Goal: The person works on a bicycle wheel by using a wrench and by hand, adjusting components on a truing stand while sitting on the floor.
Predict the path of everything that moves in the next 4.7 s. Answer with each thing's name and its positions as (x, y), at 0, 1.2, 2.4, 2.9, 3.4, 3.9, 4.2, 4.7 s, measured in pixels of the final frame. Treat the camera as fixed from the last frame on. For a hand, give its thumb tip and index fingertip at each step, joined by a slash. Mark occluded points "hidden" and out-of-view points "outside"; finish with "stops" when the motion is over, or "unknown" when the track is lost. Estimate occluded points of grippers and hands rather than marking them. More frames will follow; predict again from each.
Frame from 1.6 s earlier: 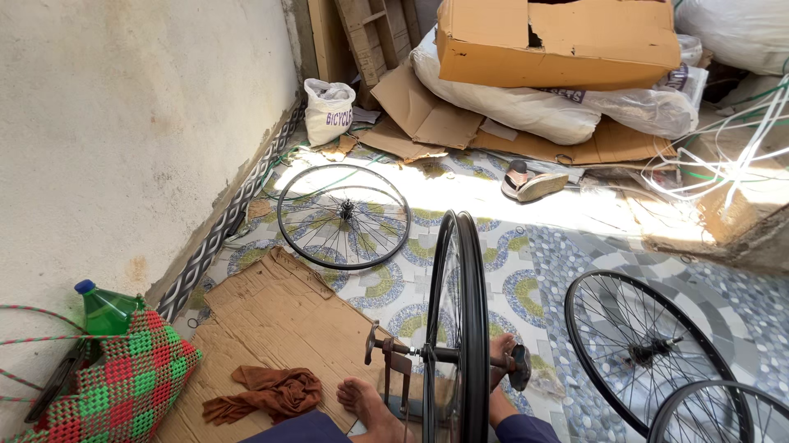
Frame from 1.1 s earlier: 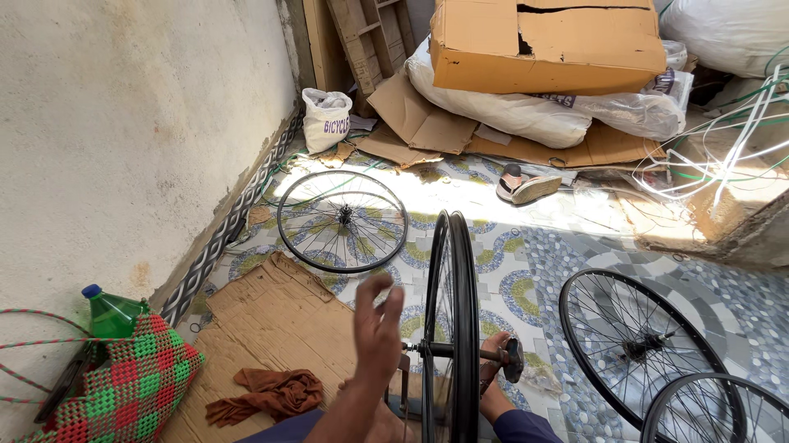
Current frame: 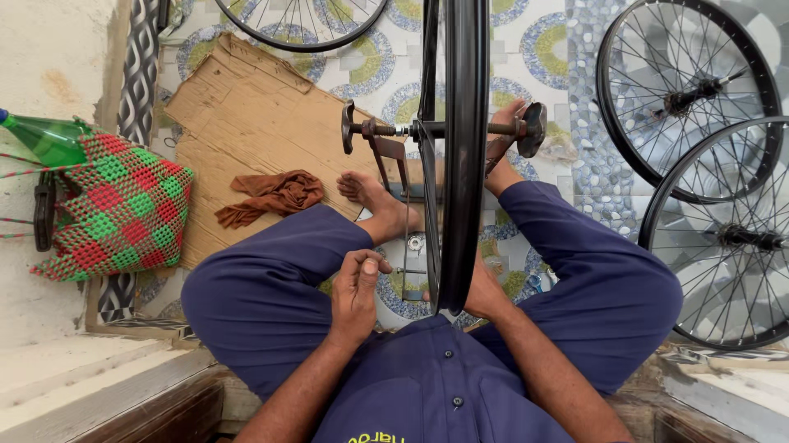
black spoked bicycle wheel: (450, 129) (423, 133) (442, 137) stops
metal truing stand with knobs: (434, 178) (389, 173) (431, 150) (399, 153) (375, 150) (390, 148) (411, 144) (418, 144)
left hand: (372, 261)/(382, 260) (442, 273)/(401, 239) (379, 108)/(366, 100) (374, 104)/(362, 93) (372, 101)/(360, 90) (376, 109)/(363, 99) (380, 109)/(368, 101) (381, 107)/(369, 100)
right hand: (423, 299)/(442, 252) (507, 136)/(527, 111) (487, 113)/(501, 109) (488, 138)/(492, 124) (457, 110)/(484, 97) (468, 121)/(479, 119) (491, 108)/(501, 107) (481, 103)/(497, 98)

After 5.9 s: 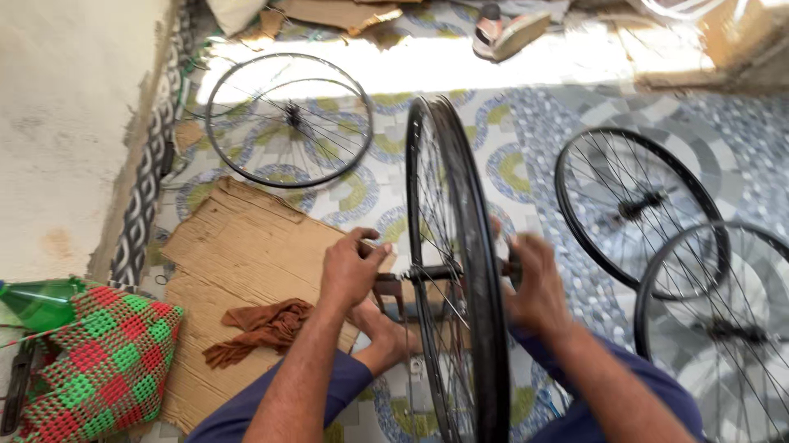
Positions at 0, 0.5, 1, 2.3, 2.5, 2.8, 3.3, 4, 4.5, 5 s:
black spoked bicycle wheel: (449, 272) (449, 272) (451, 267) (446, 277) (448, 273) (441, 268) (444, 263) (432, 263) (426, 250) (257, 72)
left hand: (388, 247)/(375, 238) (429, 325)/(433, 256) (531, 348)/(491, 265) (526, 294)/(472, 210) (528, 321)/(471, 216) (505, 273)/(447, 191) (497, 290)/(453, 194) (486, 300)/(452, 197) (454, 313)/(426, 209) (255, 264)/(199, 159)
right hand: (493, 272)/(514, 241) (532, 253)/(513, 246) (523, 281)/(516, 243) (581, 241)/(553, 224) (637, 243)/(584, 225) (548, 237)/(543, 225) (641, 230)/(583, 213) (558, 229)/(560, 220) (543, 258)/(551, 245) (554, 255)/(566, 242)

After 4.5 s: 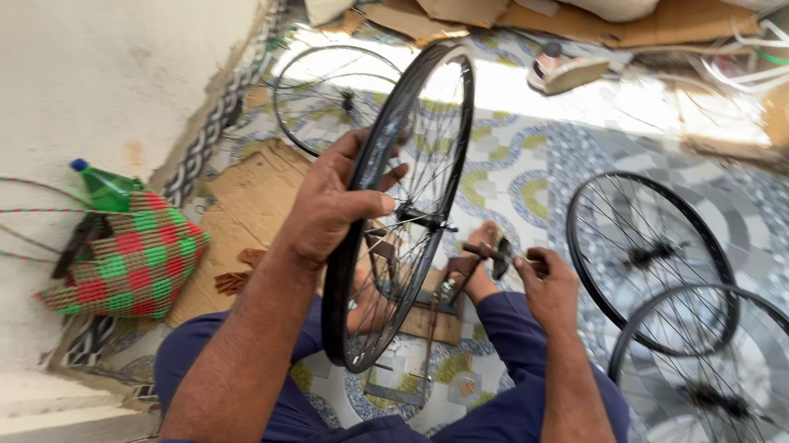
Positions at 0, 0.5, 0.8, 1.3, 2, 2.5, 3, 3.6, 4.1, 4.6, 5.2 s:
black spoked bicycle wheel: (409, 212) (309, 36) (189, 20) (258, 102) (300, 116) (291, 117) stops
black spoked bicycle wheel: (651, 256) (651, 256) (651, 256) (651, 256) (651, 256) (651, 256) (616, 217) (491, 106) (413, 149) (399, 192) (406, 194)
metal truing stand with knobs: (425, 295) (425, 295) (399, 271) (419, 284) (428, 292) (416, 286) (407, 275) (409, 272) (412, 269) (411, 286) (411, 280)
left hand: (390, 204)/(395, 134) (265, 121)/(253, 52) (199, 31)/outside (260, 84)/(242, 45) (339, 137)/(333, 121) (318, 188)/(320, 192) (356, 217)/(350, 197) (347, 195)/(360, 205) (359, 184)/(365, 194) (341, 209)/(345, 197) (334, 211)/(345, 189)
right hand: (518, 260)/(530, 253) (530, 261)/(545, 255) (512, 253)/(526, 247) (494, 263)/(522, 258) (480, 201)/(495, 228) (551, 271)/(586, 248) (550, 223)/(563, 224) (493, 98)/(503, 102) (426, 152)/(434, 153) (394, 267)/(405, 257) (398, 279)/(411, 268)

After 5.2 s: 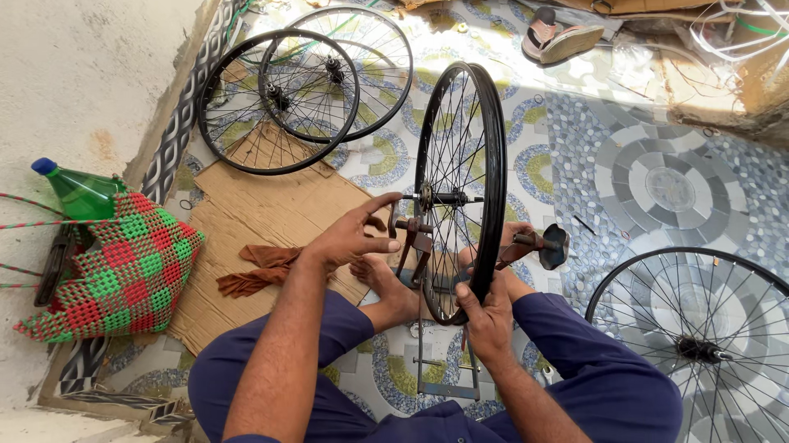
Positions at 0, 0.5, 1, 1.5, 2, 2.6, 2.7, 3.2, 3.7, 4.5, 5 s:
black spoked bicycle wheel: (456, 197) (458, 199) (460, 199) (457, 196) (457, 195) (476, 201) (486, 207) (479, 218) (467, 219) (474, 222) (475, 216)
left hand: (395, 226)/(393, 196) (399, 208)/(393, 197) (382, 197)/(379, 199) (385, 211)/(380, 191) (379, 230)/(390, 195) (372, 211)/(378, 198) (376, 224)/(385, 190) (379, 213)/(381, 206) (384, 212)/(383, 198) (361, 190)/(366, 201) (504, 324)/(493, 254)
right hand: (462, 287)/(470, 273) (464, 295)/(469, 281) (464, 297)/(470, 283) (463, 295)/(471, 281) (462, 295)/(469, 280) (452, 324)/(461, 313) (452, 338)/(461, 326) (464, 353)/(471, 337) (453, 357)/(462, 339) (451, 364)/(462, 343) (495, 313)/(494, 294)

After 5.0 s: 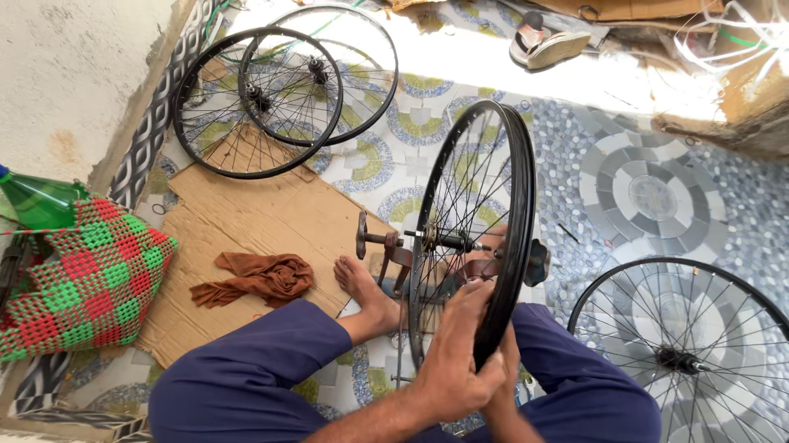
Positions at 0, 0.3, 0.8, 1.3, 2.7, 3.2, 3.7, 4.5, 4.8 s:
black spoked bicycle wheel: (469, 242) (461, 246) (464, 234) (483, 255) (473, 254) (477, 251) (466, 251) stops
left hand: (498, 355)/(487, 281) (495, 344)/(484, 292) (482, 358)/(472, 305) (494, 428)/(477, 393) (496, 421)/(478, 363) (453, 225)/(428, 179) (460, 243)/(444, 227) (449, 246)/(442, 228) (451, 247)/(443, 228)
right hand: (485, 332)/(485, 311) (481, 279)/(473, 288) (451, 248)/(444, 252) (461, 282)/(466, 264) (459, 277)/(464, 250) (449, 281)/(453, 266) (433, 286)/(431, 276) (571, 232)/(546, 232) (609, 225)/(584, 212)

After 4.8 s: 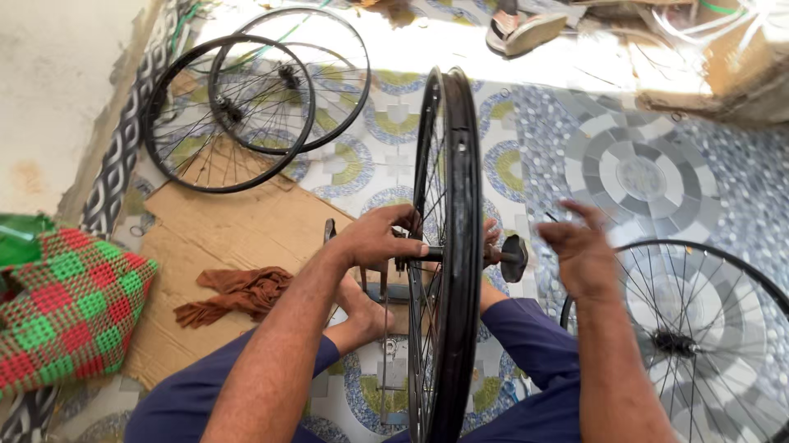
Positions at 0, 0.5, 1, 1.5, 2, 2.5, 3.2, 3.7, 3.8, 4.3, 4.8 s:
black spoked bicycle wheel: (441, 253) (440, 247) (441, 251) (426, 253) (422, 246) (421, 249) (428, 249) (427, 246) (426, 247) (417, 240) (428, 248)
left hand: (421, 251)/(415, 231) (420, 248)/(412, 226) (421, 252)/(413, 234) (418, 250)/(416, 227) (414, 243)/(414, 221) (420, 246)/(420, 217) (419, 248)/(415, 228) (418, 245)/(415, 223) (416, 243)/(414, 225) (409, 239)/(411, 215) (415, 242)/(412, 219)
right hand: (589, 214)/(564, 201) (648, 223)/(599, 202) (560, 216)/(522, 213) (551, 219)/(520, 214) (558, 250)/(542, 221) (521, 259)/(513, 233) (563, 236)/(535, 224) (643, 238)/(584, 211) (564, 222)/(553, 202) (669, 238)/(603, 200) (582, 232)/(555, 211)

